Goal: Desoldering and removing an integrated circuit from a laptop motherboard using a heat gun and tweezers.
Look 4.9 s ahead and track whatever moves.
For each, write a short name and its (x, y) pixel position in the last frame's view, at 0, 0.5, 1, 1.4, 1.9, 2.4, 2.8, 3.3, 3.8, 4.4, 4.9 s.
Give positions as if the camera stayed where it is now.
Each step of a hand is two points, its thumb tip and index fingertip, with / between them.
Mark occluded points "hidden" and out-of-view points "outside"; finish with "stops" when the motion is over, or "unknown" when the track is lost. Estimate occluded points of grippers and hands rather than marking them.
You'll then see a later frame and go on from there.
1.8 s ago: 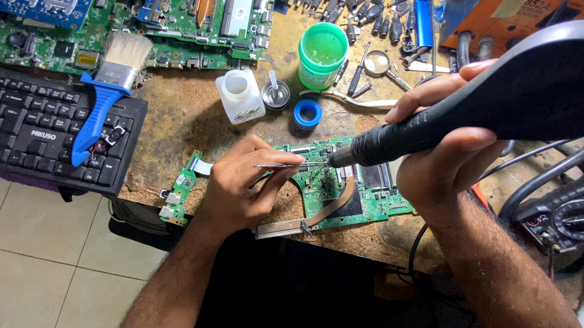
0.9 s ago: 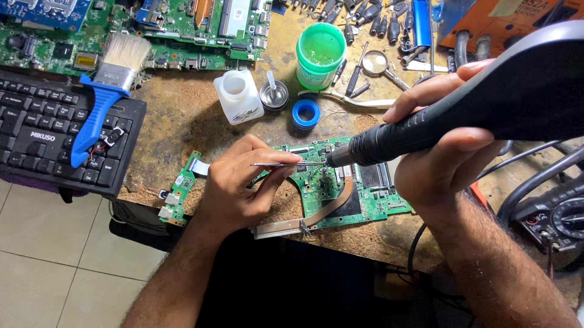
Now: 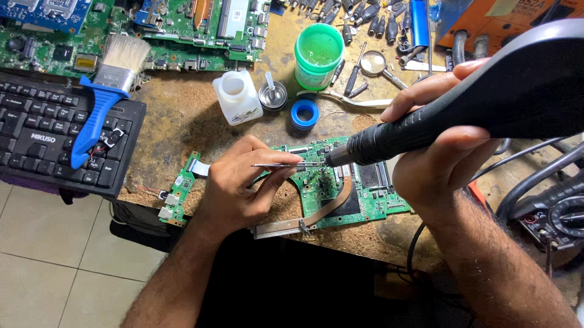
black heat gun: (463, 109) (464, 109) (465, 109) (465, 109) (466, 109) (466, 108) (465, 108) (467, 107) (469, 107) (472, 102) (475, 102)
right hand: (473, 142)/(407, 124) (476, 137)/(409, 113) (474, 140)/(412, 109) (476, 140)/(408, 114) (475, 136)/(412, 107) (476, 137)/(402, 122) (477, 137)/(405, 120) (478, 138)/(412, 110) (481, 138)/(404, 122) (477, 129)/(441, 75) (483, 135)/(449, 84)

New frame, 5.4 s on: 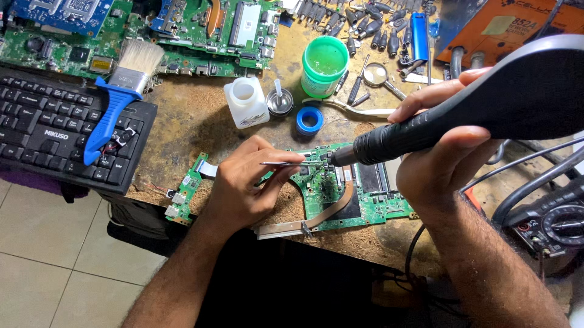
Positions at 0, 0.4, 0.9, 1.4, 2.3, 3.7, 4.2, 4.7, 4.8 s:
right hand: (478, 141)/(424, 110) (478, 139)/(419, 116) (482, 141)/(406, 127) (480, 141)/(409, 128) (481, 140)/(409, 127) (483, 142)/(407, 130) (481, 141)/(401, 133) (484, 141)/(401, 131) (480, 142)/(405, 129)

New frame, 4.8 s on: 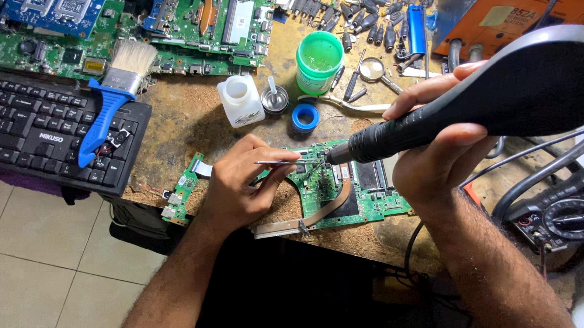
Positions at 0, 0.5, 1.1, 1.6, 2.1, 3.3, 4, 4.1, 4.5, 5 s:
black heat gun: (464, 106) (465, 106) (467, 106) (466, 106) (468, 106) (467, 106) (463, 108) (460, 109) (451, 107) (452, 105)
metal tweezers: (288, 162) (288, 165) (289, 166) (289, 166) (289, 166) (289, 165) (266, 161) (266, 160) (271, 161) (272, 159)
left hand: (294, 165)/(297, 156) (294, 167)/(298, 158) (295, 170)/(299, 160) (296, 169)/(299, 159) (296, 170)/(299, 160) (296, 170)/(299, 160) (276, 164)/(277, 157) (275, 164)/(279, 156) stops
right hand: (474, 138)/(400, 125) (478, 137)/(398, 126) (482, 135)/(398, 127) (475, 137)/(406, 124) (479, 137)/(406, 123) (480, 137)/(400, 128) (473, 143)/(403, 120) (466, 140)/(409, 115) (447, 137)/(390, 121) (451, 133)/(401, 109)

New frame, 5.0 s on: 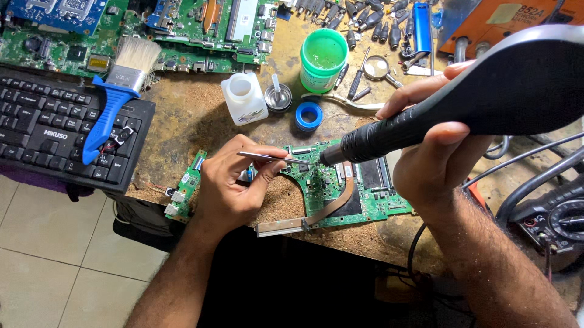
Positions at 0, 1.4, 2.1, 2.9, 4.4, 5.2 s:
right hand: (458, 132)/(406, 108) (455, 133)/(423, 96) (455, 131)/(422, 93) (454, 132)/(416, 97) (456, 134)/(411, 103) (457, 133)/(412, 101)

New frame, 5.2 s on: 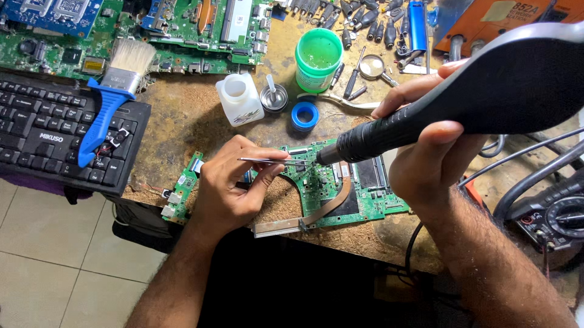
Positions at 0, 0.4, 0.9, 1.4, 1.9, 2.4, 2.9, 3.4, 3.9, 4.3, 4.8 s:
black heat gun: (452, 103) (451, 103) (452, 102) (451, 103) (452, 106) (430, 119) (425, 123) (436, 127) (435, 132) (435, 131) (444, 125)
metal tweezers: (275, 161) (274, 160) (274, 160) (274, 161) (262, 159) (252, 163) (248, 160) (247, 158) (247, 157) (246, 159) (250, 162)
left hand: (282, 165)/(285, 157) (281, 165)/(285, 157) (282, 164)/(285, 157) (282, 165)/(285, 159) (271, 163)/(274, 156) (260, 164)/(264, 162) (259, 164)/(262, 158) (257, 161)/(261, 156) (256, 160)/(260, 155) (255, 162)/(259, 157) (258, 164)/(262, 159)
right hand: (449, 132)/(406, 100) (449, 130)/(429, 86) (452, 131)/(395, 112) (451, 133)/(401, 107) (455, 133)/(424, 92) (423, 151)/(375, 138) (427, 155)/(384, 135) (451, 157)/(445, 102) (444, 163)/(438, 105) (458, 162)/(449, 100) (471, 153)/(461, 89)

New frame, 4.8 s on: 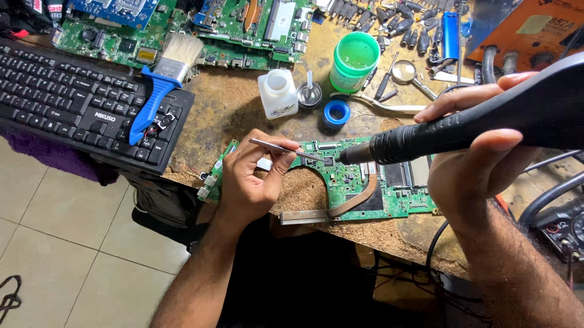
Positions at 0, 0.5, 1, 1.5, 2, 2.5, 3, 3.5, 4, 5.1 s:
black heat gun: (484, 120) (482, 119) (478, 114) (479, 115) (463, 117) (462, 117) (457, 117) (459, 117) (461, 117) (463, 114)
right hand: (512, 144)/(500, 89) (505, 143)/(496, 93) (492, 138)/(484, 92) (489, 137)/(478, 95) (467, 143)/(423, 127) (466, 140)/(436, 116) (461, 139)/(441, 111) (463, 139)/(451, 104) (468, 142)/(427, 123) (470, 135)/(440, 110)

